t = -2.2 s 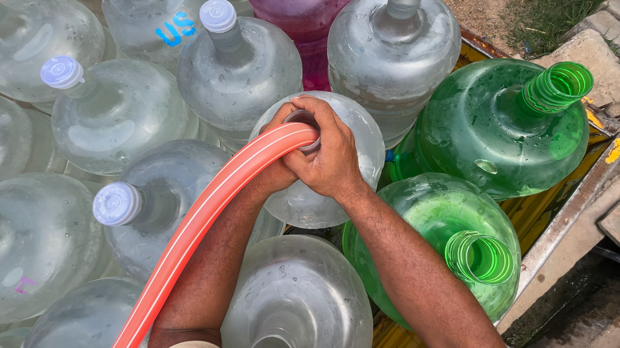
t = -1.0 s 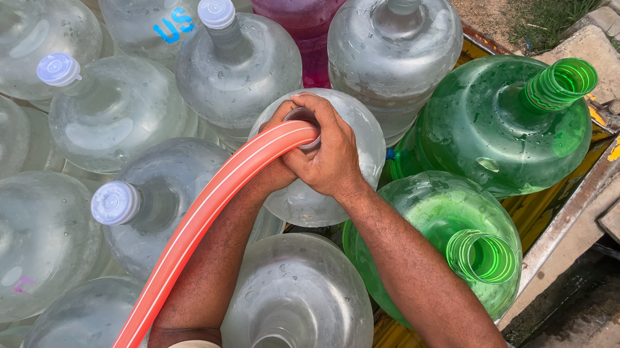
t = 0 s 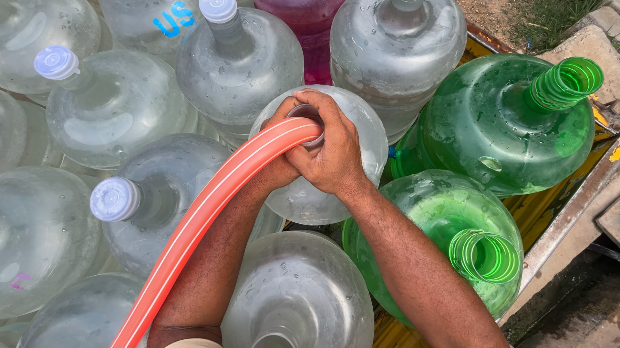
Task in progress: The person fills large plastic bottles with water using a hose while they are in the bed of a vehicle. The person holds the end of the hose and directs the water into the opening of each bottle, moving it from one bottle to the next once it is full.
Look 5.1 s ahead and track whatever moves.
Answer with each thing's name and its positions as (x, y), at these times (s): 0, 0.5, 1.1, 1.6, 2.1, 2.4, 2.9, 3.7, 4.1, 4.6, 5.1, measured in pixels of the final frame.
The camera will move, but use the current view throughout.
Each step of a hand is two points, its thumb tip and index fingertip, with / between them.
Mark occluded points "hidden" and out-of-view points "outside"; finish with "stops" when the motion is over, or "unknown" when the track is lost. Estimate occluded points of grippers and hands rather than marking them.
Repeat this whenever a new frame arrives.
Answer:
right hand: (287, 142)/(299, 95) (285, 142)/(298, 93) (285, 142)/(297, 93) (284, 142)/(297, 93) (280, 143)/(297, 93) (278, 143)/(296, 93) (278, 145)/(296, 94) (274, 147)/(294, 95) stops

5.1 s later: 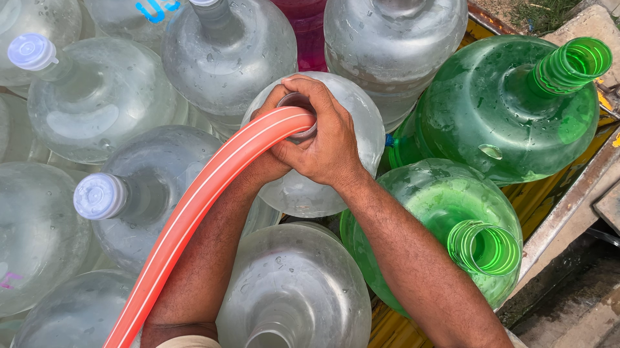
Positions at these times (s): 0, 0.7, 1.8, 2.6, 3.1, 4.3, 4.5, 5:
right hand: (266, 142)/(287, 83) (269, 143)/(285, 84) (267, 146)/(284, 85) (265, 147)/(282, 85) (267, 148)/(282, 86) (256, 155)/(281, 85) stops

